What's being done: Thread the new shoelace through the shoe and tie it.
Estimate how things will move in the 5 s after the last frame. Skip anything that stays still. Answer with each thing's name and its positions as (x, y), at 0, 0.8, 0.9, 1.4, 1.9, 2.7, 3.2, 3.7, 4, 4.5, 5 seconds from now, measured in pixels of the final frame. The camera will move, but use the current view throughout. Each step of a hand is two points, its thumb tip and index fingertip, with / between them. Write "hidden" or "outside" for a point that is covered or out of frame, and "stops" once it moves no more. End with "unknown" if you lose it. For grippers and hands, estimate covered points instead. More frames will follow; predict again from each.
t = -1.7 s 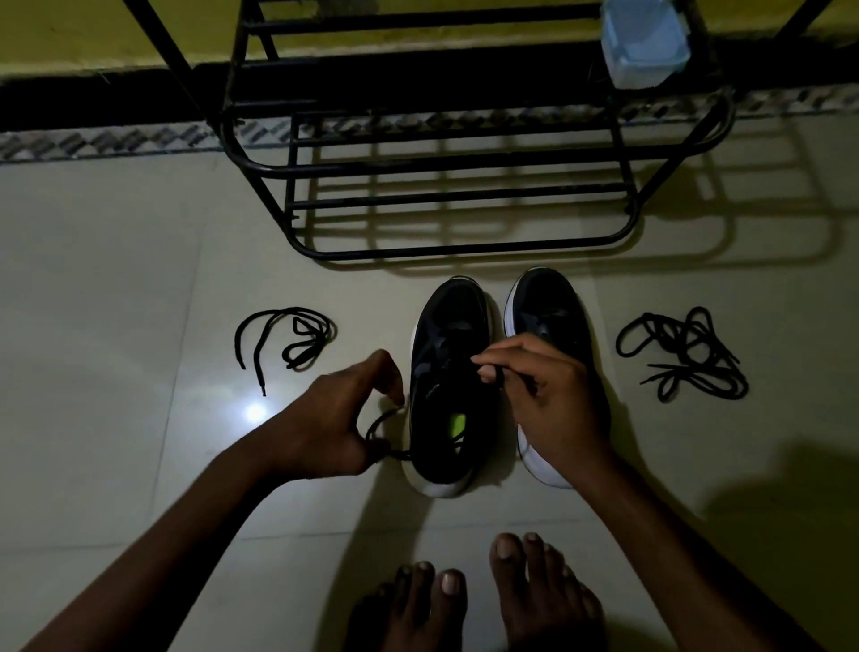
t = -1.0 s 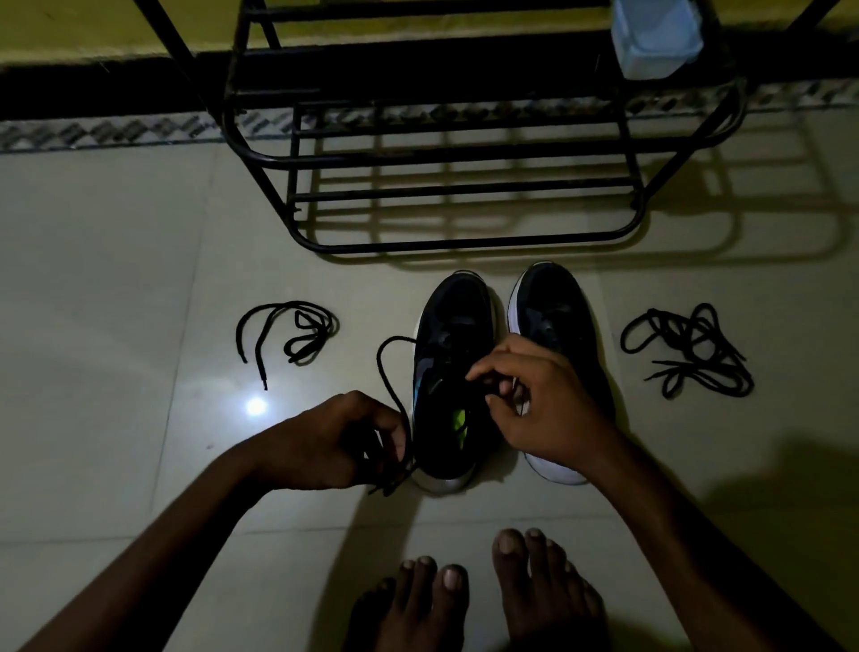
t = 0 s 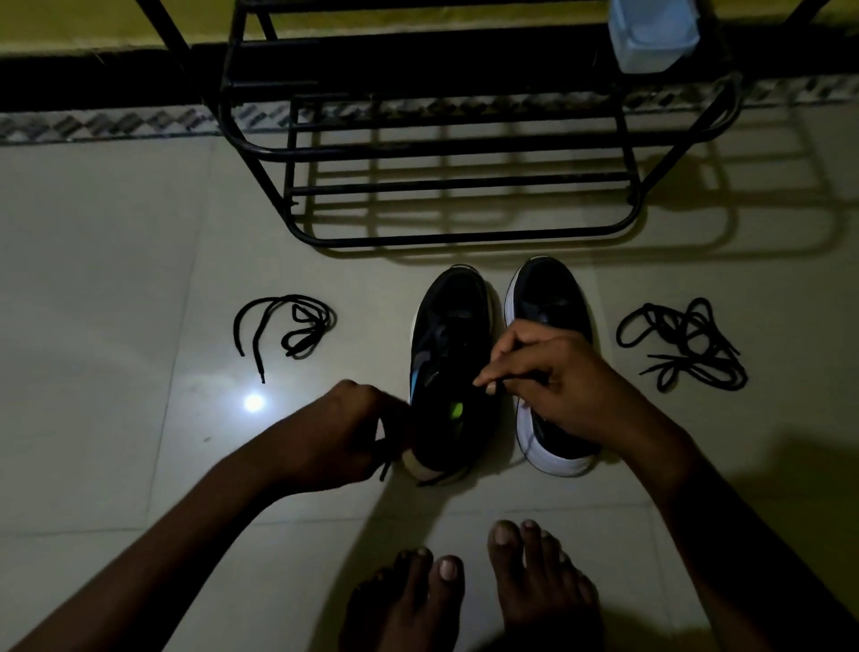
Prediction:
black shoelace: (450, 397) (442, 356) (442, 348) (437, 314) (427, 319) (431, 334) (434, 338) (438, 335) (440, 337) (443, 329) (440, 341)
left hand: (388, 449)/(399, 450) (389, 306)/(386, 315) (403, 302)/(402, 307) (336, 339)/(359, 330) (364, 326)/(366, 335) (420, 334)/(413, 342) (419, 343)/(414, 342) (437, 332)/(431, 339) (440, 355)/(434, 340) (438, 374)/(431, 349) (435, 371)/(433, 344)
right hand: (496, 380)/(476, 374) (482, 402)/(472, 405) (466, 359)/(469, 345) (478, 279)/(474, 264) (458, 354)/(460, 343) (440, 370)/(451, 339) (441, 368)/(449, 338) (451, 347)/(448, 340) (453, 348)/(444, 347) (497, 310)/(485, 312) (451, 342)/(461, 362)

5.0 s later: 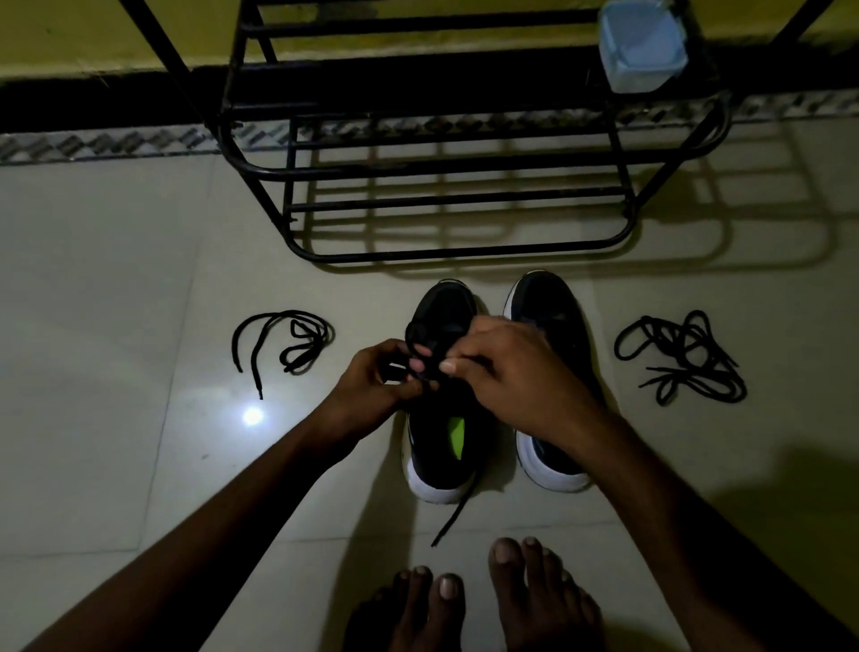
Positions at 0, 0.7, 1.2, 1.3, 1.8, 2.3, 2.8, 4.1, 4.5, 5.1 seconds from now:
black shoelace: (438, 356) (447, 382) (452, 389) (449, 391) (446, 396) (454, 365) (436, 338) (432, 365) (434, 370) (438, 369)
left hand: (433, 386)/(431, 359) (436, 401)/(452, 369) (411, 459)/(418, 462) (411, 472)/(422, 470) (424, 481)/(436, 484) (437, 430)/(432, 420) (397, 325)/(408, 336) (416, 369)/(415, 362) (418, 375)/(420, 367) (429, 363)/(429, 367)
right hand: (448, 357)/(459, 377) (448, 399)/(458, 414) (484, 390)/(501, 397) (454, 412)/(488, 398) (454, 406)/(477, 399) (476, 321)/(467, 347) (476, 323)/(468, 344) (448, 404)/(451, 371) (435, 401)/(445, 373) (439, 393)/(443, 368)

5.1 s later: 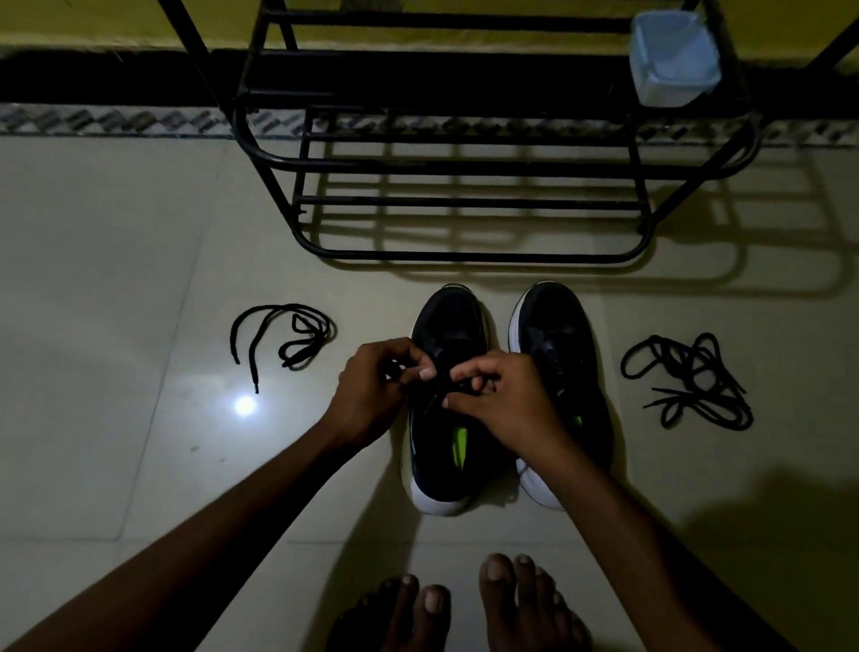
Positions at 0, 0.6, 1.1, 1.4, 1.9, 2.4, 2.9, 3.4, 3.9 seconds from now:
black shoelace: (442, 376) (445, 377) (446, 358) (465, 357) (466, 372) (460, 365) (468, 396) (430, 397) (425, 404)
left hand: (433, 370)/(432, 373) (444, 377)/(438, 373) (455, 403)/(430, 336) (457, 403)/(452, 326) (458, 394)/(443, 344) (458, 391)/(440, 347) (442, 403)/(452, 397) (359, 426)/(375, 421) (387, 425)/(400, 427)
right hand: (441, 400)/(446, 375) (451, 384)/(447, 374) (478, 354)/(473, 358) (484, 331)/(487, 339) (488, 372)/(489, 379) (472, 371)/(477, 351) (486, 386)/(489, 415) (463, 418)/(470, 431) (447, 439)/(445, 432)

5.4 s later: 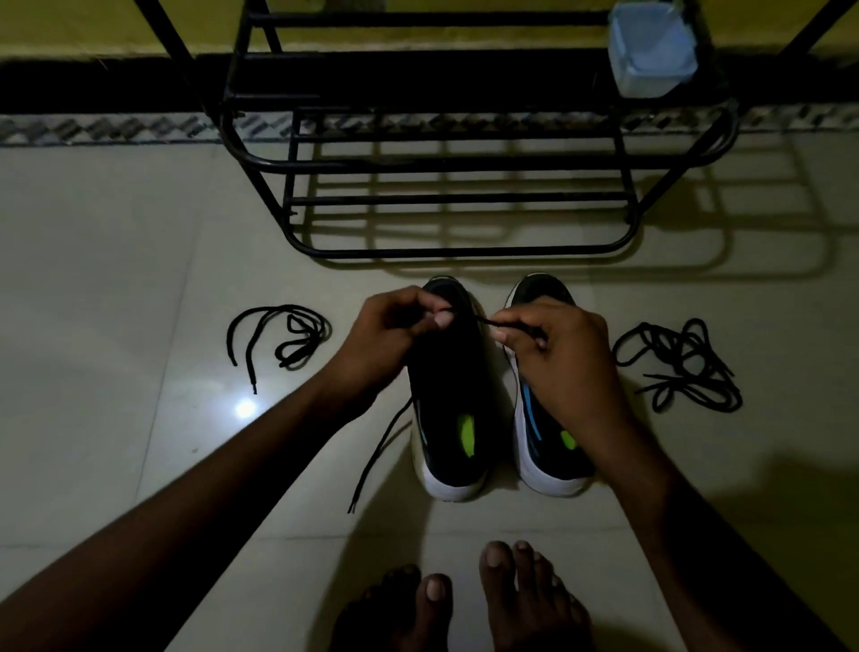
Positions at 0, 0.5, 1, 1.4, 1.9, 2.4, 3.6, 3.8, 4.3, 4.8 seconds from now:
black shoelace: (463, 329) (456, 333) (482, 325) (481, 329) (486, 324) (483, 331) (480, 336) (479, 335) (469, 340) (451, 355)
left hand: (446, 318)/(450, 317) (403, 327)/(403, 319) (447, 389)/(450, 375) (446, 391)/(445, 370) (462, 368)/(465, 356) (451, 361)/(458, 356) (454, 378)/(454, 368) (450, 373)/(457, 368) (453, 374)/(461, 372) (429, 361)/(429, 361)
right hand: (500, 326)/(494, 316) (518, 335)/(521, 348) (505, 322)/(512, 314) (503, 333)/(510, 322) (507, 319)/(516, 308) (482, 352)/(486, 336) (478, 360)/(487, 354) (473, 360)/(483, 353) (460, 365)/(466, 361) (463, 396)/(472, 363)

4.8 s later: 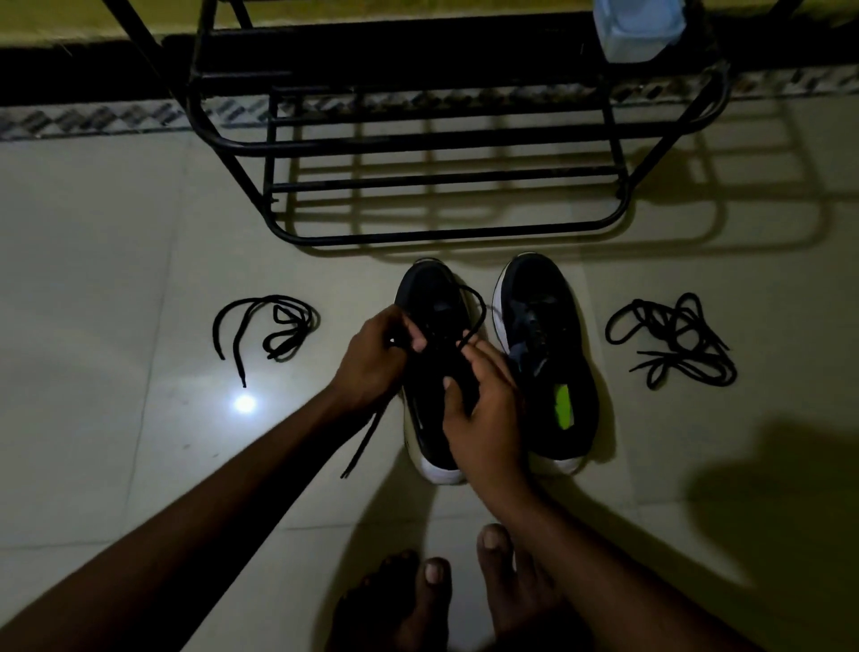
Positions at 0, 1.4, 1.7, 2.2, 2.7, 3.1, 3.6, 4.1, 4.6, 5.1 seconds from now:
black shoelace: (440, 339) (410, 377) (410, 377) (408, 379) (406, 341) (412, 342) (469, 319) (469, 319) (472, 325) (460, 349)
left hand: (419, 346)/(419, 346) (386, 367)/(394, 361) (394, 377)/(401, 370) (402, 354)/(401, 350) (389, 303)/(390, 306) (395, 286)/(396, 285) (436, 386)/(432, 376) (448, 381)/(452, 364) stops
right hand: (454, 381)/(462, 346) (476, 416)/(448, 410) (464, 426)/(455, 430) (467, 446)/(457, 444) (399, 392)/(399, 339) (405, 374)/(416, 395) (499, 318)/(491, 315) (478, 349)/(484, 326) (470, 351)/(482, 321) (469, 359)/(484, 317)

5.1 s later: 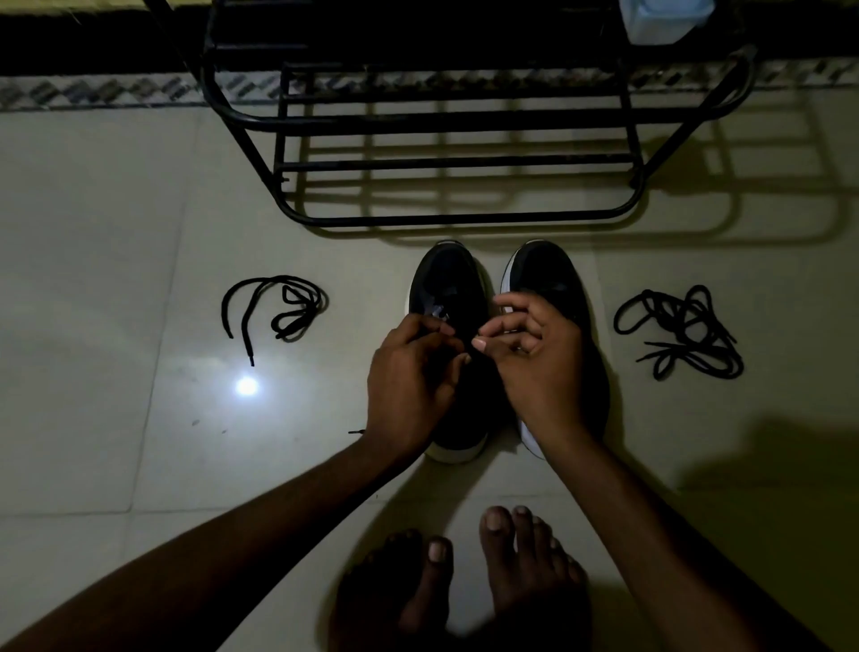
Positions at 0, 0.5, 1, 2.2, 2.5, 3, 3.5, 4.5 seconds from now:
black shoelace: (470, 333) (466, 335) (455, 338) (450, 376) (450, 367) (442, 355) (426, 316) (431, 327)
left hand: (460, 360)/(461, 349) (461, 358)/(458, 346) (438, 347)/(448, 330) (444, 432)/(456, 435) (437, 383)/(401, 412) (423, 375)/(421, 376) (356, 341)/(361, 341) (414, 331)/(413, 328)
right hand: (478, 343)/(495, 301) (476, 340)/(487, 316) (479, 367)/(481, 328) (476, 374)/(454, 365) (498, 387)/(471, 388) (486, 357)/(470, 352) (487, 341)/(457, 306) (446, 362)/(457, 345)

